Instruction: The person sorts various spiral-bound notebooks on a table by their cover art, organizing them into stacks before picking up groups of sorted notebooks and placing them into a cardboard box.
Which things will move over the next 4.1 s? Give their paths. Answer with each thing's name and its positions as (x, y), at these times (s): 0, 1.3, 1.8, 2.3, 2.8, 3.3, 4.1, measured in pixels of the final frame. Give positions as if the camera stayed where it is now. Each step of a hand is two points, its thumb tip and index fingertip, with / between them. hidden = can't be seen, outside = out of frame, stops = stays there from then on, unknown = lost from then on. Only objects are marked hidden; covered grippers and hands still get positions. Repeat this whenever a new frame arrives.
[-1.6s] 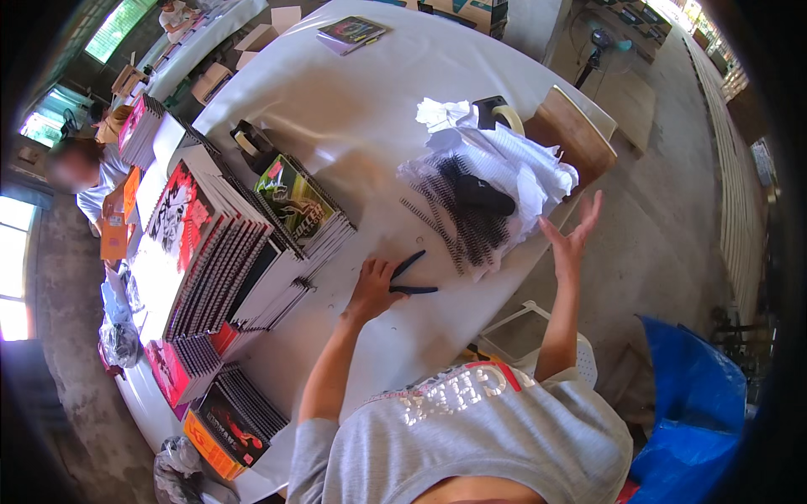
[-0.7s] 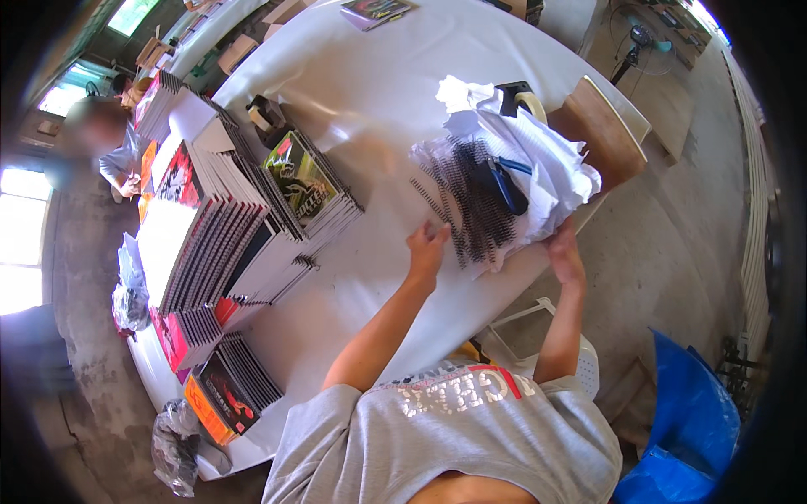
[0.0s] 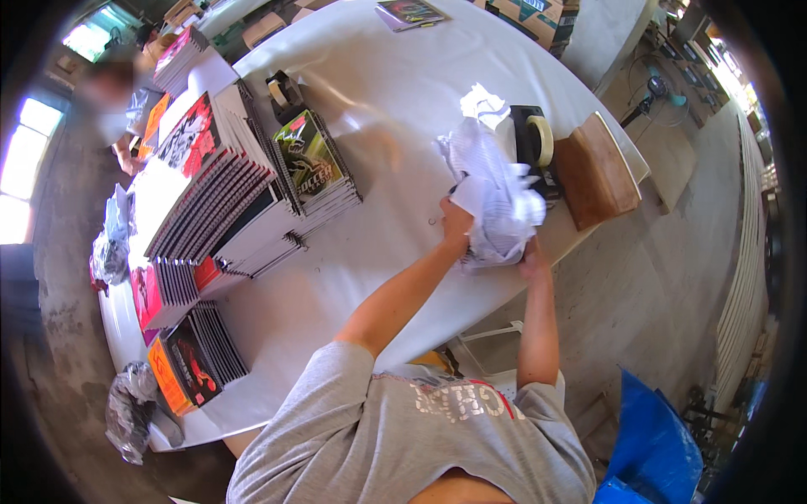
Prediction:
crumpled white paper with black spiral coils: (492, 195) (435, 237) (168, 410) (162, 398) (153, 405) stops
left hand: (479, 203)/(468, 194) (404, 322)/(368, 250) (203, 442)/(166, 429) (173, 406)/(167, 406) (158, 419)/(137, 414) (132, 287)/(151, 278) (142, 274)/(153, 271)
right hand: (520, 217)/(501, 215) (391, 285)/(378, 265) (257, 397)/(247, 383) (227, 409)/(224, 399) (259, 391)/(254, 375) (195, 290)/(198, 279) (162, 222)/(169, 240)

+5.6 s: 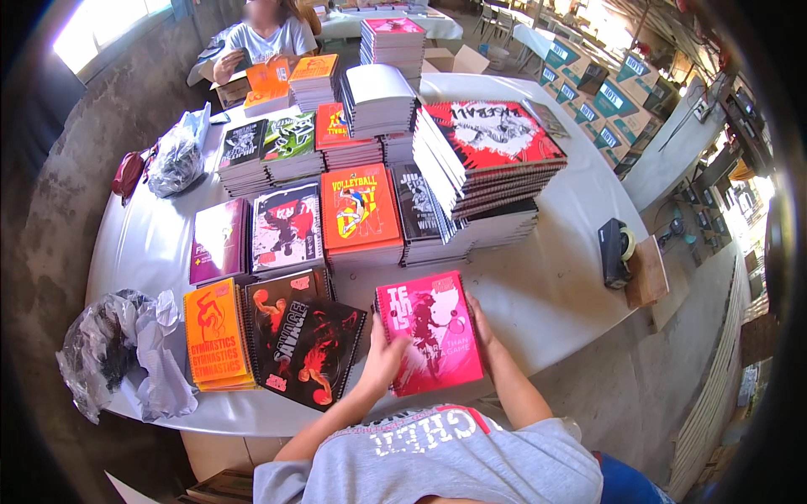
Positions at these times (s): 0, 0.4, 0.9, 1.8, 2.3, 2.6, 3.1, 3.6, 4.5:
stack of pink tennis notebooks: (429, 334) (421, 335) (377, 312) (388, 311) stops
stack of red baseball notebooks: (492, 141) (492, 141) (492, 141) (492, 143) (562, 143) (598, 298) (487, 319) (472, 310) (473, 308)
black Savage basketball notebook: (315, 350) (303, 337) (292, 328) (284, 318) stops
left hand: (404, 339)/(406, 328) (348, 336)/(337, 299) (325, 300)/(306, 278) (444, 135)/(428, 144) (551, 131)/(472, 101) (582, 285)/(546, 214) (470, 277)/(476, 280) (450, 277)/(438, 266) (458, 180)/(470, 190)
right hand: (469, 291)/(440, 298) (467, 293)/(438, 295) (416, 264)/(389, 271) (547, 121)/(515, 123) (600, 167)/(588, 151) (628, 337)/(616, 314) (499, 365)/(510, 344) (489, 362)/(510, 339) (517, 163)/(486, 169)

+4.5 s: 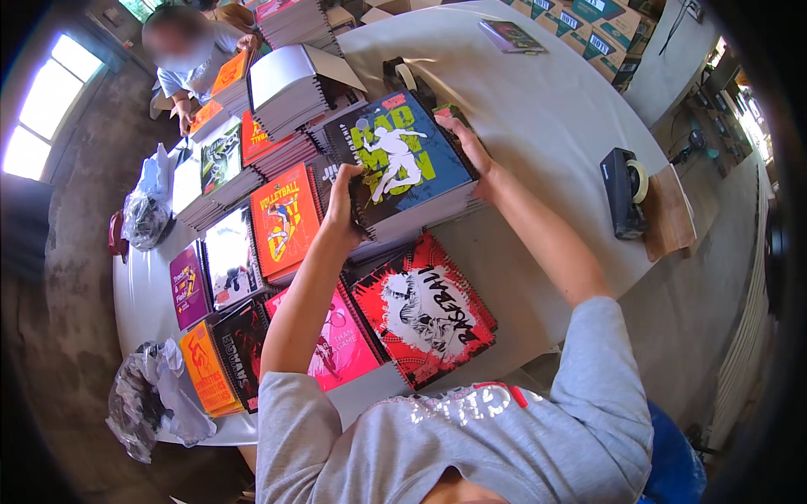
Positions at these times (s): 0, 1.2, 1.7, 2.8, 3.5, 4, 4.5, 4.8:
stack of blue badminton notebooks: (400, 160) (524, 260) (517, 263) stops
blue badminton notebook: hidden hidden (528, 242) (534, 258) (293, 374) (297, 395) hidden hidden
red baseball notebook: hidden hidden (419, 318) (419, 318) (418, 321) (420, 330) (265, 400) (266, 410)
pink tennis notebook: hidden hidden (317, 333) (317, 333) (317, 333) (317, 333) (317, 333) (247, 349)
left hand: (364, 167)/(392, 167) (506, 278)/(512, 279) (339, 352)/(292, 321) (261, 396)/(270, 371) (269, 398)/(274, 376) (257, 415)/(267, 394) (259, 434)/(243, 406) (227, 431)/(237, 412)
right hand: (444, 115)/(409, 133) (568, 260)/(548, 241) (579, 229)/(582, 191) (540, 307)/(542, 276) (468, 349)/(452, 335) (461, 359)/(444, 348) (327, 395)/(309, 382) (293, 410)/(274, 406)

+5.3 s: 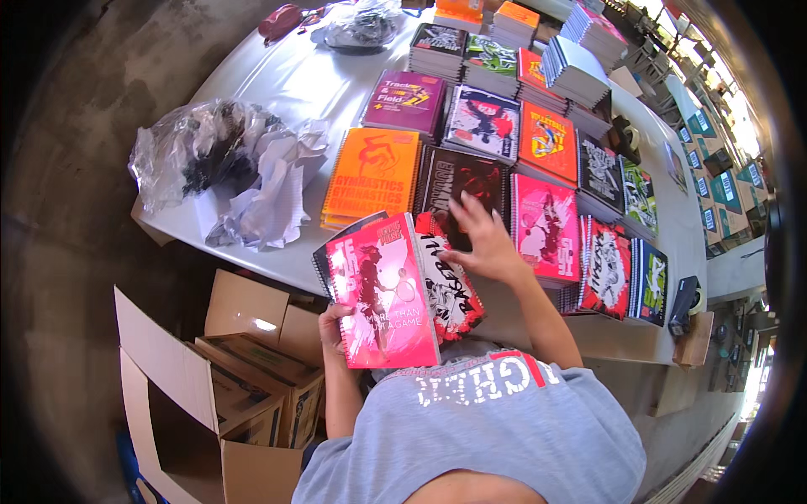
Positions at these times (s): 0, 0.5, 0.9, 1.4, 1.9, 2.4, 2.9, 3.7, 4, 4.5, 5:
red baseball notebook: (448, 283) (417, 238) (416, 258) hidden hidden hidden hidden hidden hidden hidden hidden
pink tennis notebook: (382, 292) (405, 309) (392, 306) (369, 306) hidden hidden hidden hidden hidden hidden hidden
black Savage basketball notebook: (460, 192) (460, 192) (460, 192) (436, 215) (357, 310) (362, 362) (365, 334) (487, 297) (493, 320) (508, 307) (509, 304)
orange gymnastics notebook: (375, 174) (375, 174) (375, 174) (375, 174) (375, 174) (332, 288) (300, 267) (454, 229) (439, 175) (452, 172) (441, 178)
white karate notebook: (483, 123) (483, 123) (483, 123) (483, 123) (483, 123) (483, 123) (483, 123) (505, 132) (478, 238) (491, 234) (496, 231)
orange volleyball notebook: (549, 142) (549, 142) (549, 142) (549, 142) (549, 142) (549, 142) (549, 142) (549, 142) (549, 142) (549, 142) (556, 125)
left hand: (346, 313)/(357, 285) (391, 328)/(392, 307) (367, 336)/(367, 309) (325, 328)/(341, 303) (336, 337)/(328, 310) (317, 337)/(326, 305) (285, 334)/(287, 286) (415, 264)/(440, 236) (448, 278)/(459, 245) (468, 263)/(473, 236) (463, 256)/(472, 237)
right hand: (447, 242)/(459, 199) (437, 251)/(441, 231) (421, 239)/(427, 219) (466, 260)/(440, 246) (367, 227)/(364, 193) (380, 346)/(360, 333) (478, 154)/(487, 130) (541, 186)/(530, 167) (577, 193)/(576, 169) (556, 179)/(554, 151) (564, 149)/(557, 134)

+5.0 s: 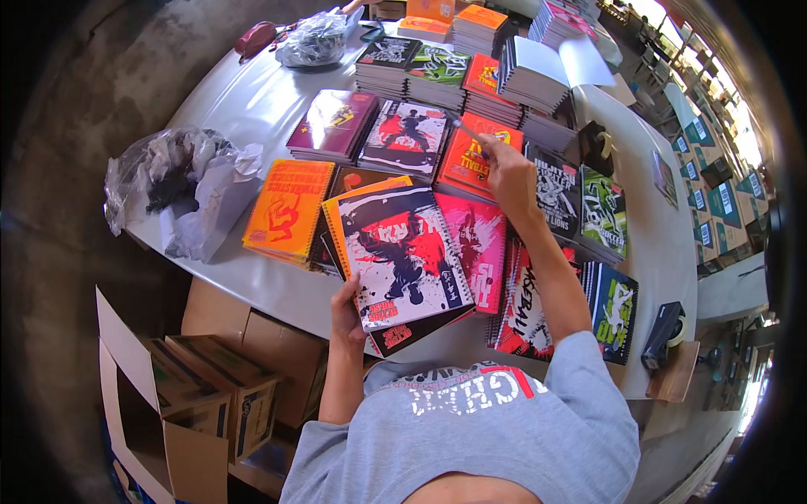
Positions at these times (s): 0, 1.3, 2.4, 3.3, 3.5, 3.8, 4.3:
orange volleyball notebook: (477, 136) (474, 215) (282, 201) (357, 183) (377, 178) (600, 220) hidden
black jiu-jitsu notebook: (555, 189) (475, 297) (392, 259) hidden hidden hidden hidden
green soccer notebook: (603, 210) (603, 210) (337, 273) (276, 218) (367, 194) (584, 225) (644, 252)
purple track and field notebook: (333, 122) (333, 122) (333, 122) (326, 275) (368, 285) (566, 329) (659, 290)
left hand: (354, 281)/(374, 261) (431, 297)/(457, 256) (260, 309)/(295, 272) (243, 272)/(283, 240) (306, 277)/(350, 245) (560, 324)/(554, 246) (673, 292)/(680, 259)
right hand: (485, 163)/(474, 146) (586, 222)/(585, 188) (313, 145)/(309, 132) (365, 183)/(347, 164) (438, 280)/(463, 237) (617, 353)/(638, 315) (674, 311)/(695, 295)

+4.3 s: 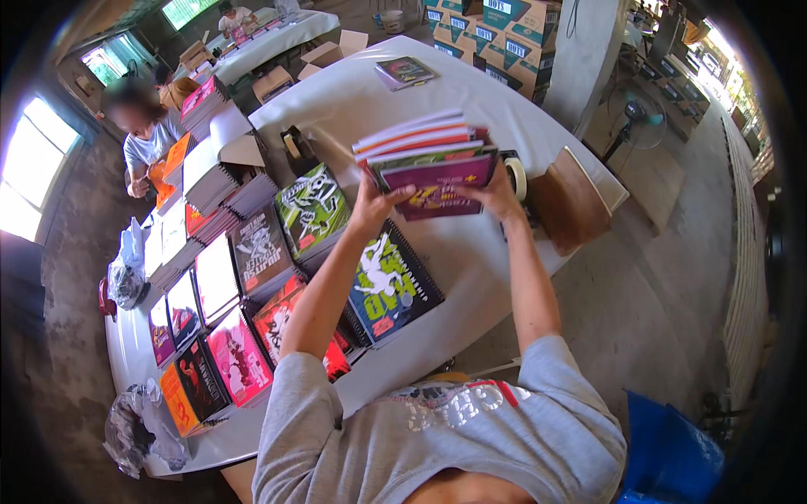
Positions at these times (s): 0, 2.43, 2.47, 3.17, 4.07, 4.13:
purple track and field notebook: (439, 185) (413, 152) stops
left hand: (415, 192)/(393, 155) (214, 321)/(206, 299) (209, 350)/(200, 333) (168, 437)/(158, 434) (159, 374)/(161, 371) (160, 368)/(165, 369)
right hand: (453, 192)/(470, 144) (447, 219)/(442, 213) (448, 218)/(442, 213) (245, 395)/(220, 373) (157, 367)/(146, 352) (156, 353)/(153, 336)

